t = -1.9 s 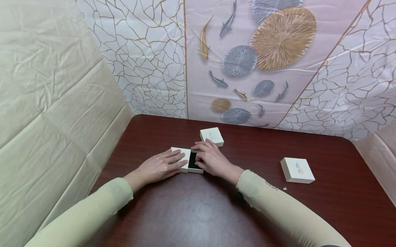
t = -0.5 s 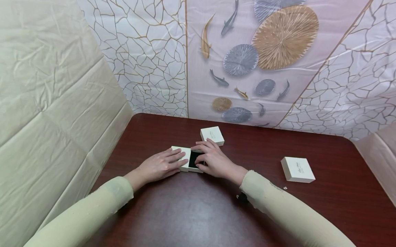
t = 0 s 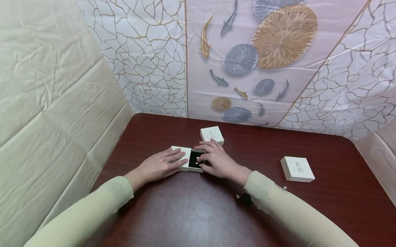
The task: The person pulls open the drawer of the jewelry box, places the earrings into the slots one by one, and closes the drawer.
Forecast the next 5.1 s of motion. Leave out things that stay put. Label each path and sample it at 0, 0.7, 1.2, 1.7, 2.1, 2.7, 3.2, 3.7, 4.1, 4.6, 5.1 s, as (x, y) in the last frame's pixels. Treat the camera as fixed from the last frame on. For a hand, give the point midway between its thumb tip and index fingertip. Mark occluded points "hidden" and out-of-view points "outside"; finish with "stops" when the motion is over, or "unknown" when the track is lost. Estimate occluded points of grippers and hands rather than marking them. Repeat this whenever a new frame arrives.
left hand: (187, 165) (187, 165) (186, 165) (187, 165) (187, 165) (187, 165) (187, 165) (187, 165) (187, 165) (184, 164) (184, 157)
right hand: (203, 162) (212, 161) (211, 161) (209, 160) (205, 160) (201, 160) (197, 160) (197, 161) (196, 161) (203, 157) (216, 141)

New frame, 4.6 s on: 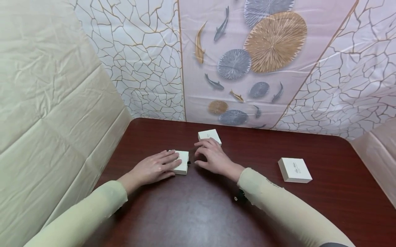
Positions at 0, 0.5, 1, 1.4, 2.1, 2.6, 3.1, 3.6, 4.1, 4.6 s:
white drawer jewelry box: (209, 137) (209, 140) (209, 140) (210, 141) (218, 152) (220, 159) (219, 162) stops
left hand: (181, 167) (182, 160) (184, 159) (184, 164) (184, 175) (190, 182) (201, 184) (213, 182) (225, 173) (228, 170)
right hand: (200, 159) (213, 144) (211, 144) (213, 147) (221, 157) (223, 163) (223, 167) (234, 162) (244, 165) (247, 165)

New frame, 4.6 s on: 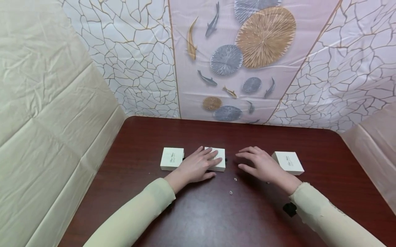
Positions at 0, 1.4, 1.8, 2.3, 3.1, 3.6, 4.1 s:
right hand: (240, 160) (232, 159) (230, 160) (230, 160) (230, 161) (235, 160) (239, 160)

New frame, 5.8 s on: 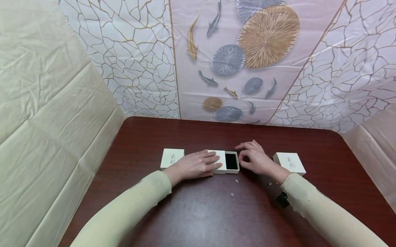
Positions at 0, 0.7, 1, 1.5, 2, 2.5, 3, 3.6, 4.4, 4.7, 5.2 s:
round stud earring: (236, 180) (236, 180) (236, 180) (236, 180) (236, 180) (236, 181) (237, 180) (233, 161) (230, 159) stops
right hand: (244, 162) (244, 161) (246, 164) (244, 177) (241, 180) (240, 182) (241, 180) (237, 160) (234, 158) stops

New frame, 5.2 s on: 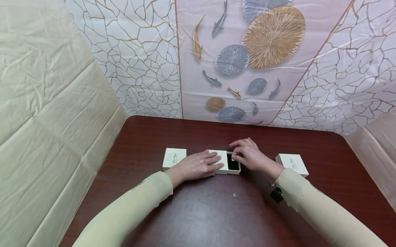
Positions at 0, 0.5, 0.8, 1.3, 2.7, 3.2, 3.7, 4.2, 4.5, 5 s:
round stud earring: (234, 196) (234, 196) (234, 196) (234, 196) (234, 196) (234, 196) (234, 195) (232, 194) (233, 192) (236, 178)
right hand: (236, 158) (236, 159) (236, 157) (237, 157) (241, 181) (239, 190) (238, 193) (237, 193) (237, 189) (240, 177)

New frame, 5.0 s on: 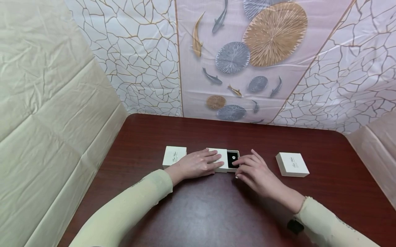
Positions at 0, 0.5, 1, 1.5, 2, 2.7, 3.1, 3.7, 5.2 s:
round stud earring: (236, 177) (237, 164) (234, 160) (233, 161) (233, 163) (234, 163) (233, 164) (233, 164) (229, 164)
right hand: (240, 176) (241, 163) (237, 158) (237, 159) (237, 163) (237, 161) (237, 161) (245, 155) (240, 161)

